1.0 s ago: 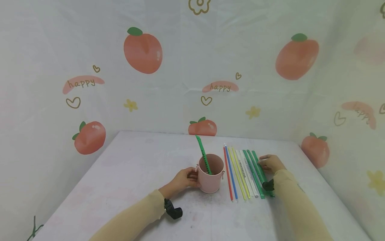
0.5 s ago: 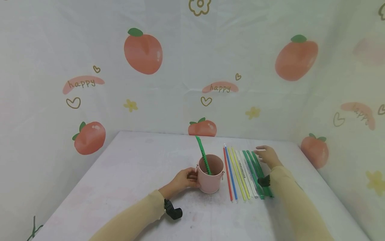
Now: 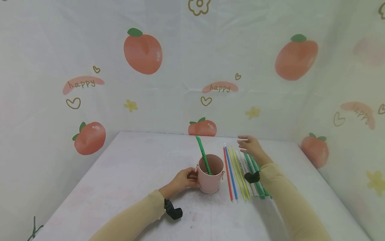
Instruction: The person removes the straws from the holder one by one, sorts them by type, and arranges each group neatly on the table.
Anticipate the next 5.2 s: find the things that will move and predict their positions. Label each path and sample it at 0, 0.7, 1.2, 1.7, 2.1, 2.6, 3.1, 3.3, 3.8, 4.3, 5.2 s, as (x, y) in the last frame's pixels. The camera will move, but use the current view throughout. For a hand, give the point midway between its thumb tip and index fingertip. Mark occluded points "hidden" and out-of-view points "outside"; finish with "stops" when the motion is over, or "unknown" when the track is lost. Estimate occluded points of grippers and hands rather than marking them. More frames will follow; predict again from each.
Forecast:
green wrapped straw: (205, 160) (205, 160) (205, 160) (205, 160) (205, 160) (206, 160) (206, 160) (206, 160) (209, 159) (215, 152) (226, 138)
right hand: (238, 140) (214, 139) (205, 145) (201, 149) (200, 152) (200, 153) (201, 154) (201, 153) (204, 151) (211, 142) (226, 130)

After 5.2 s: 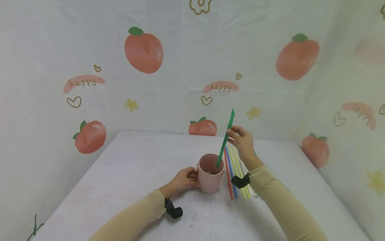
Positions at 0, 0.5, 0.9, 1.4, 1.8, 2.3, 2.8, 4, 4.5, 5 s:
green wrapped straw: (226, 138) (236, 134) (247, 139) (259, 151) (266, 162) (269, 170) (268, 174) stops
right hand: (227, 129) (239, 123) (247, 124) (256, 135) (262, 147) (265, 158) (265, 163) stops

